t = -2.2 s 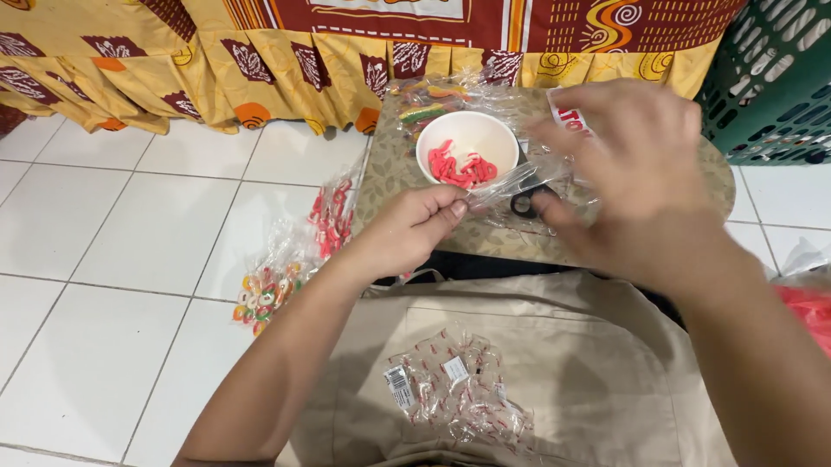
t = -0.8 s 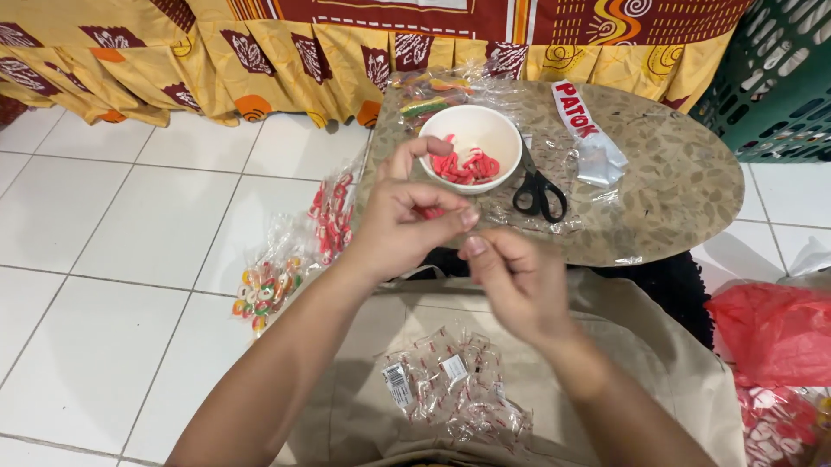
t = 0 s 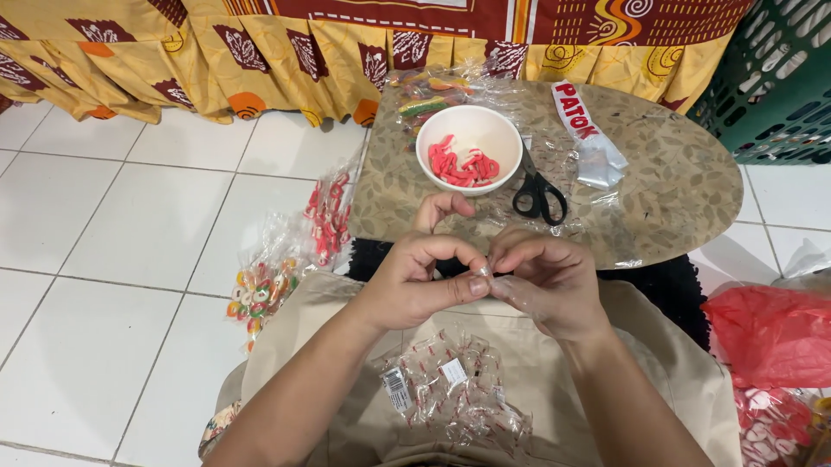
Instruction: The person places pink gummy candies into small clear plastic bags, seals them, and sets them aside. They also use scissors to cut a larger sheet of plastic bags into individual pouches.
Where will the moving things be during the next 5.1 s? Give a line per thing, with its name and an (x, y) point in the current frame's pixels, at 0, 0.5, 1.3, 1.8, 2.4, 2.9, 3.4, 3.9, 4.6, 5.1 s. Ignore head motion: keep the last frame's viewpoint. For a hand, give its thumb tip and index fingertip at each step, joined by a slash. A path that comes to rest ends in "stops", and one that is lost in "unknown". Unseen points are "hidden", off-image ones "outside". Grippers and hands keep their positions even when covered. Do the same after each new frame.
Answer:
clear plastic pouch of pink gummies: (486, 275) (475, 283) (458, 293) (475, 281) (369, 235) (309, 209) hidden hidden hidden hidden
clear plastic pouch of pink gummies: hidden hidden hidden hidden hidden hidden (600, 212) (575, 207) (510, 241) (507, 228)
left hand: (482, 291)/(480, 277) (471, 276)/(475, 267) (471, 263)/(473, 255) (491, 260)/(489, 253) (489, 263)/(488, 251) (311, 178)/(309, 180) (326, 164)/(307, 147) (547, 208)/(532, 177) (504, 185)/(457, 139) (507, 228)/(470, 138)
right hand: (498, 291)/(505, 270) (480, 280)/(502, 279) (492, 266)/(520, 251) (510, 251)/(515, 217) (543, 210)/(537, 217) (603, 168)/(611, 150) (622, 203)/(638, 198) (616, 204)/(631, 166) (527, 290)/(528, 240) (526, 228)/(525, 200)

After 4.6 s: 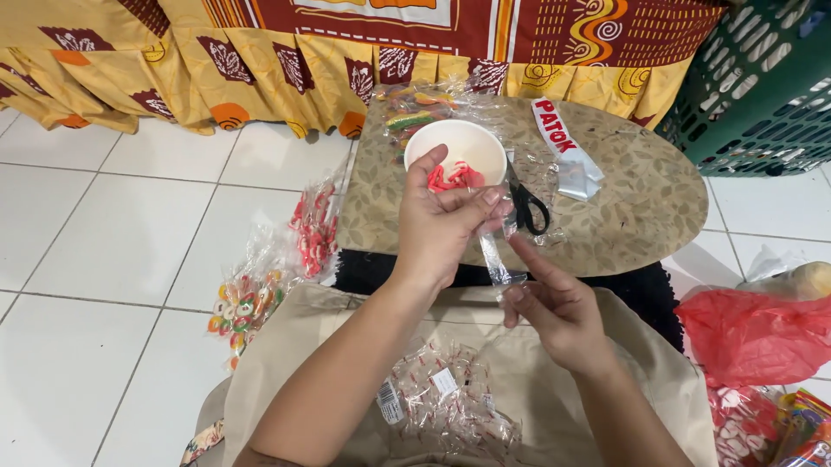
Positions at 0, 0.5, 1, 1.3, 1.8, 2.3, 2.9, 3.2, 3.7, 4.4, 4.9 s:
clear plastic pouch of pink gummies: (497, 246) (494, 234) (488, 228) (464, 246) (494, 235) (467, 234) (452, 239) (442, 232) (421, 230) (453, 226) (451, 225)
left hand: (491, 193)/(446, 149) (495, 234)/(459, 149) (473, 225)/(458, 174) (469, 225)/(430, 159) (473, 235)/(425, 136) (466, 266)/(466, 205) (477, 279)/(470, 199) (457, 238)/(447, 233) (438, 242)/(429, 222) (467, 244)/(461, 216) (467, 210)/(474, 206)
right hand: (514, 294)/(514, 246) (512, 234)/(511, 208) (499, 227)/(503, 184) (458, 268)/(477, 215) (510, 264)/(489, 228) (494, 234)/(487, 224) (469, 238)/(460, 230) (462, 165)/(455, 157) (451, 181)/(454, 166) (496, 163)/(486, 149) (476, 183)/(472, 173)

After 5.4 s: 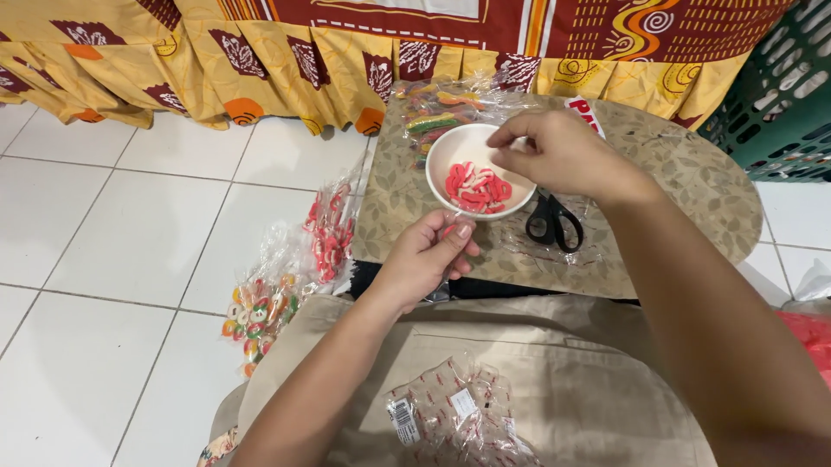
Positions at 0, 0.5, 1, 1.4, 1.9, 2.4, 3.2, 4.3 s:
clear plastic pouch of pink gummies: (449, 249) (440, 258) (449, 260) (458, 256) (471, 260) (466, 269) (429, 253) (460, 258)
pink and white gummy candy: (453, 233) (444, 243) (454, 248) (462, 244) (474, 248) (464, 273) (430, 265) hidden
pink and white gummy candy: hidden hidden hidden (501, 191) (503, 217) (481, 229) (428, 231) (464, 239)
left hand: (463, 230)/(471, 229) (456, 253)/(459, 233) (465, 259)/(461, 227) (473, 258)/(468, 218) (485, 263)/(482, 224) (475, 237)/(482, 230) (444, 239)/(426, 191) (477, 256)/(448, 184)
right hand: (495, 164)/(491, 161) (468, 174)/(466, 169) (466, 186)/(461, 176) (523, 192)/(502, 169) (514, 220)/(497, 206) (488, 217)/(479, 199) (455, 179)/(454, 167) (493, 205)/(490, 193)

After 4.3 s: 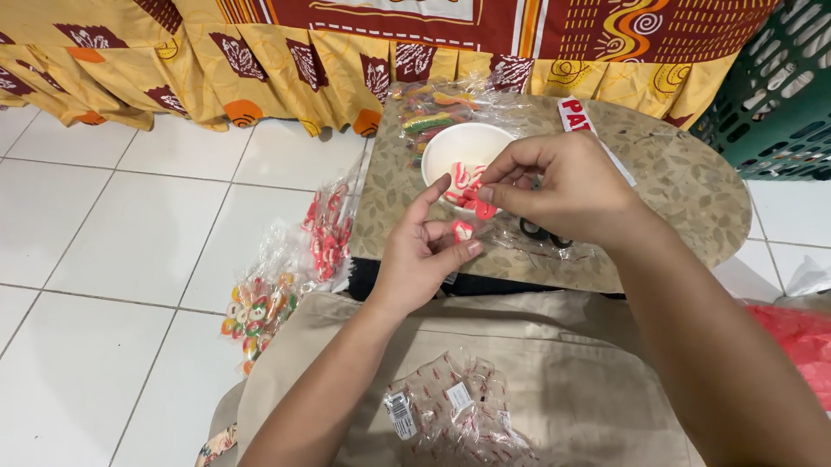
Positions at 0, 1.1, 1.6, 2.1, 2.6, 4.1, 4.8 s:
clear plastic pouch of pink gummies: (458, 249) (465, 254) (480, 256) (511, 226) (526, 208) (529, 234) (506, 273)
pink and white gummy candy: hidden (454, 276) (473, 266) (492, 255) hidden hidden (494, 297)
pink and white gummy candy: (462, 231) hidden (478, 256) (502, 237) hidden hidden (503, 277)
pink and white gummy candy: (484, 206) (479, 236) (489, 231) (516, 217) hidden hidden (515, 262)
left hand: (475, 247)/(447, 177) (475, 228)/(480, 218) (480, 275)/(478, 219) (483, 291)/(487, 242) (548, 235)/(549, 182) (520, 248)/(517, 247) (518, 242)/(518, 233)
right hand: (490, 196)/(487, 184) (490, 229)/(478, 217) (511, 209)/(502, 195) (558, 155)/(564, 144) (559, 176)/(552, 162) (620, 209)/(616, 205) (552, 227)/(542, 251)

